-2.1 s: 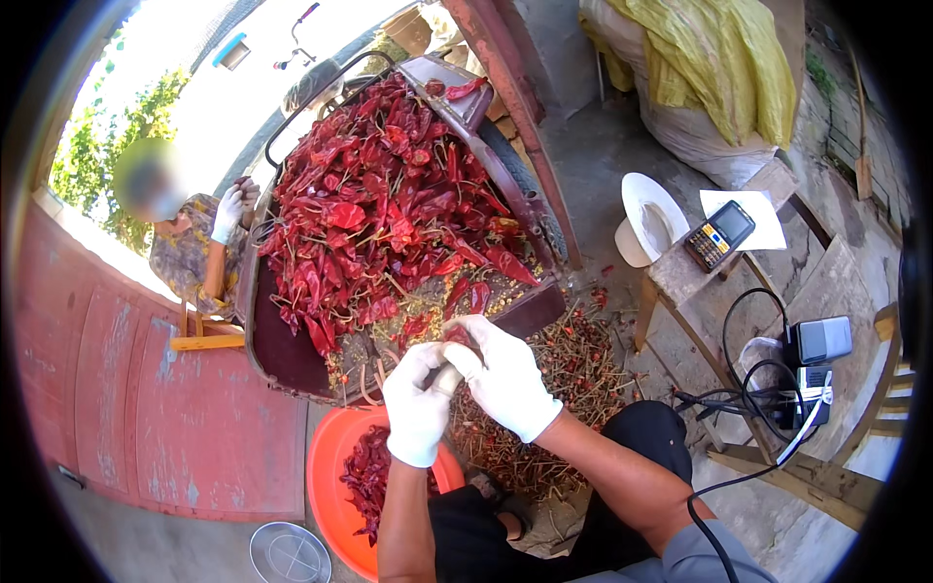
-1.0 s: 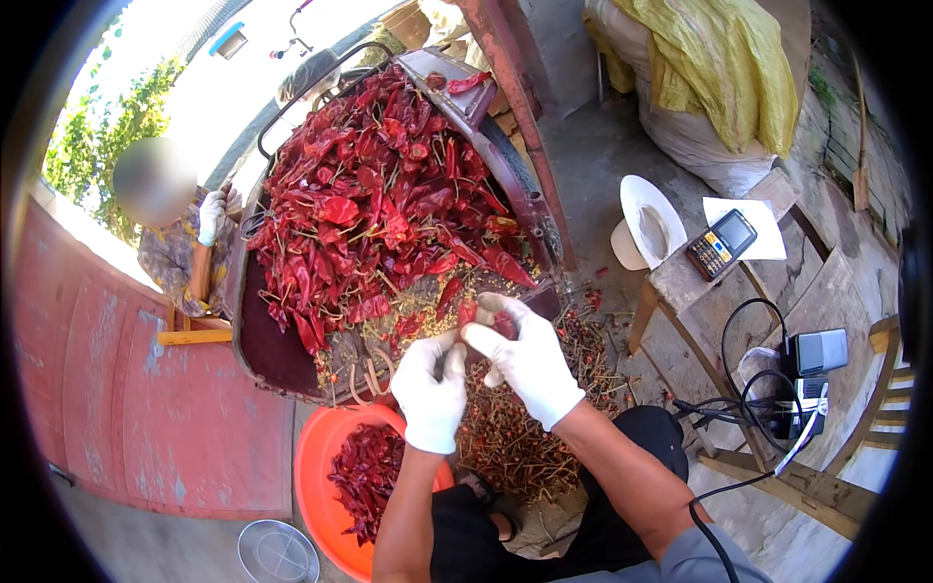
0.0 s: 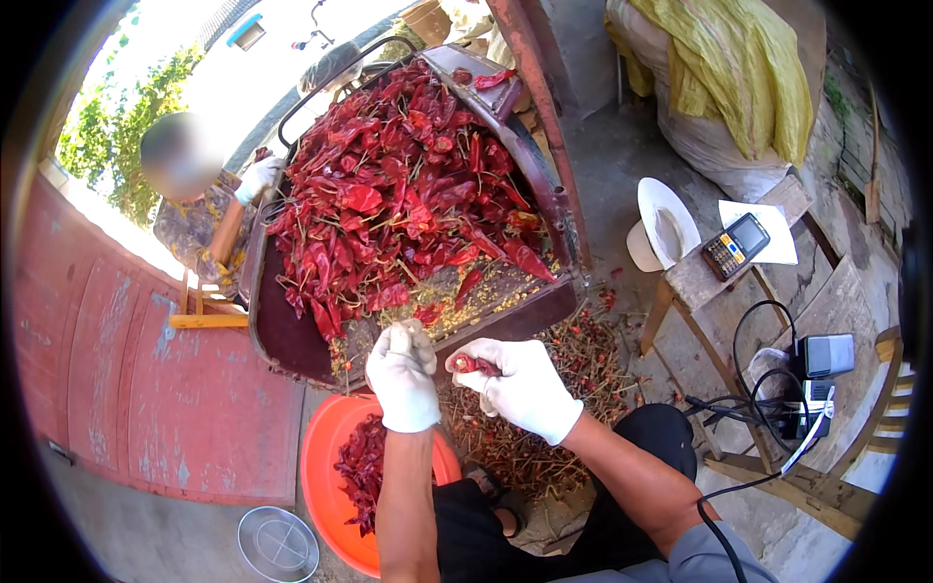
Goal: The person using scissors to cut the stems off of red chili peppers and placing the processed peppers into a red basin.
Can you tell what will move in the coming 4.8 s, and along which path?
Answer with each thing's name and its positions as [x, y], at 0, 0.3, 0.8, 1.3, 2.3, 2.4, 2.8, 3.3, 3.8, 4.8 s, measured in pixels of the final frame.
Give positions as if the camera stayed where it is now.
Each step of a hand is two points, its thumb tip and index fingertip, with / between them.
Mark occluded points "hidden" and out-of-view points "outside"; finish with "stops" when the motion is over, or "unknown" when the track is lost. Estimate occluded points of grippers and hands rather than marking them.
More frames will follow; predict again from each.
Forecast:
metal scissors with loop handles: [363, 357] [363, 357] [363, 357] [363, 357] [363, 357] [363, 357] [363, 357] [376, 355] [346, 400] [407, 423]
bunch of red chili peppers: [474, 366] [463, 374] [479, 344] [474, 350] [467, 371] [465, 372] [463, 362] [472, 357] [470, 350] [478, 342]
small red chili pepper: [468, 284] [468, 284] [455, 280] [465, 350] hidden hidden hidden hidden hidden hidden
left hand: [394, 323]/[413, 323] [455, 300]/[450, 287] [451, 292]/[444, 280] [453, 364]/[444, 336] [390, 348]/[400, 360] [382, 353]/[387, 361] [388, 364]/[378, 352] [402, 370]/[377, 355] [395, 406]/[372, 372] [449, 418]/[436, 389]
right hand: [458, 376]/[454, 361] [442, 381]/[440, 361] [458, 351]/[467, 335] [452, 361]/[462, 323] [445, 391]/[445, 363] [445, 391]/[445, 361] [454, 376]/[447, 342] [463, 368]/[463, 342] [460, 365]/[455, 336] [483, 350]/[465, 327]

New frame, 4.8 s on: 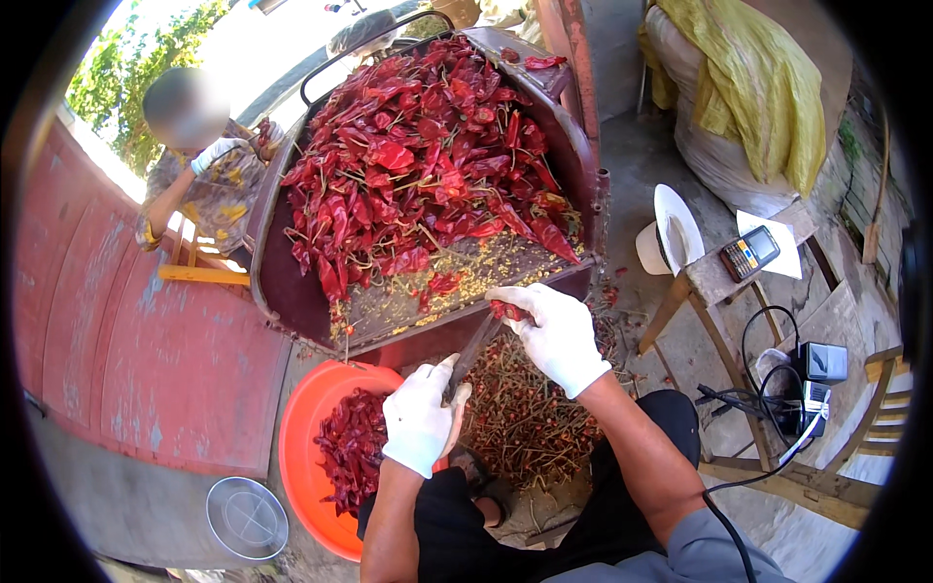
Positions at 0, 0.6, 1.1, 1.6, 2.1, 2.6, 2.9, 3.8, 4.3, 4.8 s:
metal scissors with loop handles: [458, 376] [454, 389] [457, 389] [441, 380] [467, 378] [456, 383] [465, 390] [454, 407] [450, 406] [458, 375]
bunch of red chili peppers: [507, 310] [506, 320] [505, 327] [498, 332] [500, 359] [506, 323] [511, 318] [503, 333] [496, 344] [485, 347]
left hand: [465, 389]/[454, 357] [464, 401]/[456, 373] [483, 403]/[475, 381] [464, 363]/[454, 351] [469, 372]/[465, 355] [457, 377]/[451, 364] [464, 393]/[458, 373] [470, 416]/[463, 400] [476, 407]/[472, 389] [473, 361]/[464, 348]
right hand: [511, 319]/[496, 294] [518, 328]/[498, 311] [494, 327]/[479, 315] [484, 342]/[483, 321] [497, 365]/[491, 351] [497, 334]/[500, 316] [511, 331]/[506, 309] [506, 343]/[498, 327] [484, 353]/[478, 354] [489, 355]/[482, 337]

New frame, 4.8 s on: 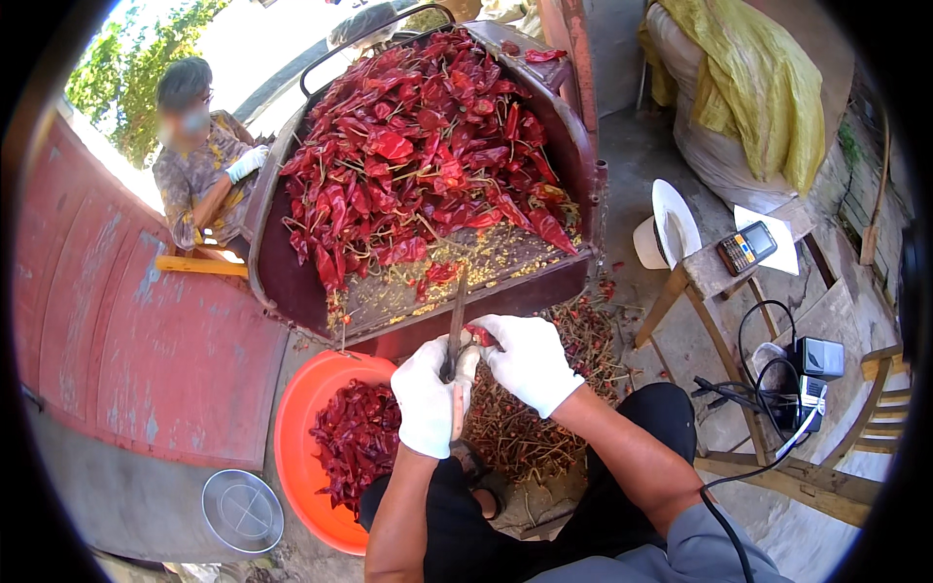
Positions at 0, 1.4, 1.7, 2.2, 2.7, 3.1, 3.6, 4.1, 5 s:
metal scissors with loop handles: [452, 361] [439, 372] [426, 365] [452, 352] [446, 357] [451, 353] [461, 374] [382, 329] [394, 299]
bunch of red chili peppers: [480, 337] [483, 354] [473, 349] [474, 341] [470, 347] [473, 341] [465, 342] [520, 289] [527, 281]
left hand: [467, 351]/[458, 338] [464, 357]/[457, 346] [445, 350]/[440, 338] [446, 372]/[446, 329] [446, 367]/[447, 328] [449, 371]/[448, 331] [465, 367]/[457, 358] [384, 334]/[367, 333] [422, 280]/[418, 276]
right hand: [484, 345]/[476, 327] [471, 365]/[473, 342] [470, 349]/[474, 341] [482, 351]/[475, 338] [486, 359]/[474, 341] [485, 348]/[474, 338] [473, 335]/[473, 329] [508, 273]/[504, 284] [502, 280]/[506, 290]

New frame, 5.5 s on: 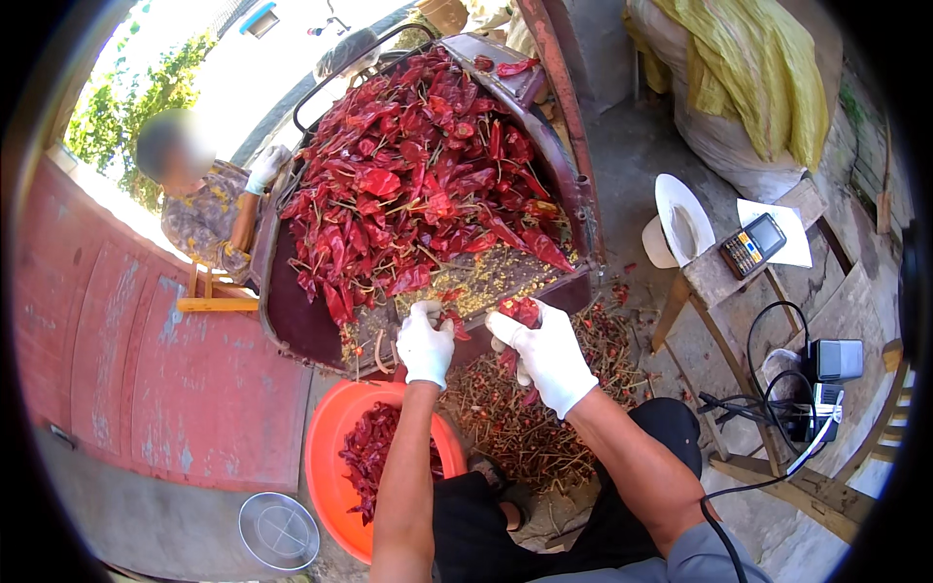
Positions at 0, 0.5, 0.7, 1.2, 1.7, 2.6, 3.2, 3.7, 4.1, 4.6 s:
bunch of red chili peppers: [518, 315] [490, 337] [493, 345] [484, 372] [485, 381] [472, 362] [483, 374] [469, 370] [474, 357] [474, 359]
crumpled red chili pepper: [453, 325] [456, 336] [465, 356] hidden hidden hidden hidden hidden hidden hidden
left hand: [447, 320]/[434, 307] [456, 349]/[426, 313] [459, 366]/[449, 338] [456, 377]/[455, 371] [452, 380]/[456, 375] [418, 344]/[422, 336] [391, 351]/[399, 352] [439, 372]/[443, 365] [384, 361]/[400, 348] [496, 375]/[465, 335]
right hand: [491, 316]/[496, 321] [471, 344]/[468, 350] [473, 355]/[473, 358] [466, 385]/[474, 396] [466, 397]/[476, 402] [460, 371]/[463, 375] [476, 387]/[480, 374] [463, 375]/[462, 365] [461, 368]/[467, 357] [477, 374]/[481, 320]

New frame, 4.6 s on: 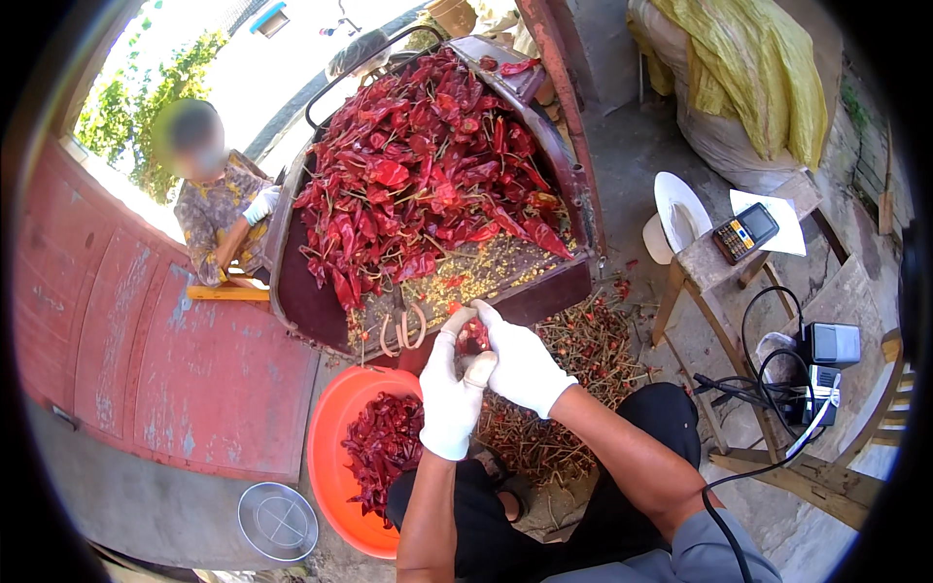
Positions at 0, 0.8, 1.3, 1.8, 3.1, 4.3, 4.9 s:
bunch of red chili peppers: [472, 338] [491, 381] [365, 415] hidden hidden hidden hidden
bunch of red chili peppers: hidden hidden hidden hidden [470, 343] [493, 322] [493, 324]
long red chili pepper: [545, 236] [545, 236] [545, 236] [540, 243] [467, 341] hidden hidden
left hand: [492, 350]/[463, 315] [482, 349]/[484, 331] [365, 410]/[351, 392] [556, 254]/[538, 231] [458, 343]/[450, 337] [536, 244]/[528, 232] [539, 252]/[532, 245]
right hand: [475, 354]/[480, 303] [481, 309]/[476, 299] [442, 343]/[450, 332] [448, 332]/[441, 353] [466, 354]/[468, 336] [464, 315]/[459, 321] [465, 317]/[460, 321]

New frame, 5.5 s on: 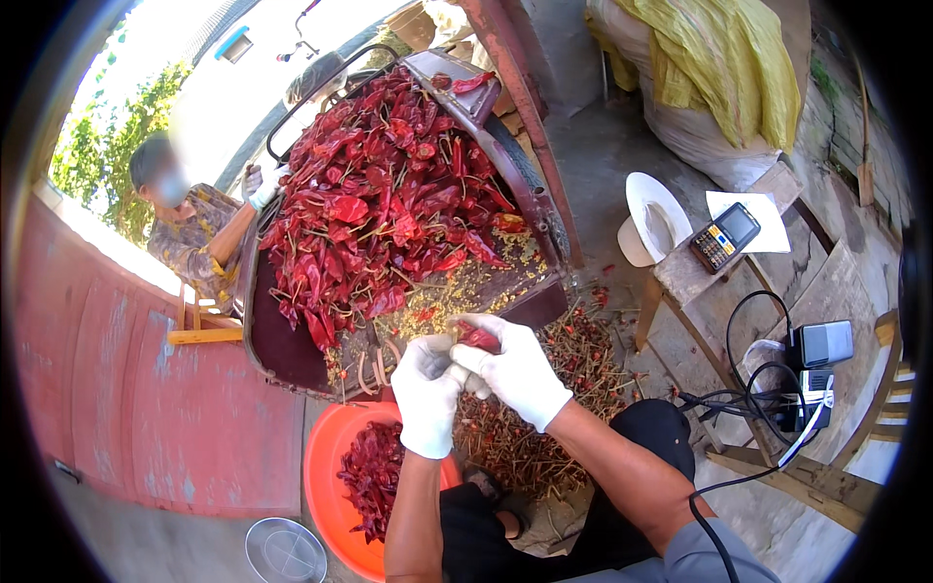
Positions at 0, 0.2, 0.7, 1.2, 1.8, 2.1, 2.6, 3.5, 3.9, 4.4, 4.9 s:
bunch of red chili peppers: [477, 340] [477, 344] [461, 374] [469, 359] [463, 366] [470, 348] [454, 366] [442, 393] [451, 388] [453, 375] [451, 351]
slender red chili pepper: [480, 248] [480, 248] [480, 248] [480, 248] [484, 258] [445, 304] [439, 368] hidden hidden hidden hidden
long-stemmed red chili pepper: hidden hidden hidden hidden hidden hidden [383, 304] [383, 304] [383, 304] [395, 299] [418, 347]
left hand: [461, 364]/[450, 341] [448, 377]/[435, 346] [427, 368]/[430, 363] [377, 347]/[403, 360] [497, 266]/[483, 255] [455, 305]/[450, 297] [455, 389]/[439, 372] [391, 376]/[405, 377] [411, 349]/[414, 351] [397, 313]/[385, 297] [432, 360]/[413, 351]
right hand: [458, 351]/[458, 322] [461, 358]/[464, 328] [451, 381]/[443, 362] [446, 361]/[436, 348] [434, 376]/[432, 384] [446, 352]/[441, 355] [429, 393]/[441, 349] [430, 400]/[427, 381] [430, 393]/[425, 375] [433, 386]/[434, 364] [441, 358]/[449, 335]

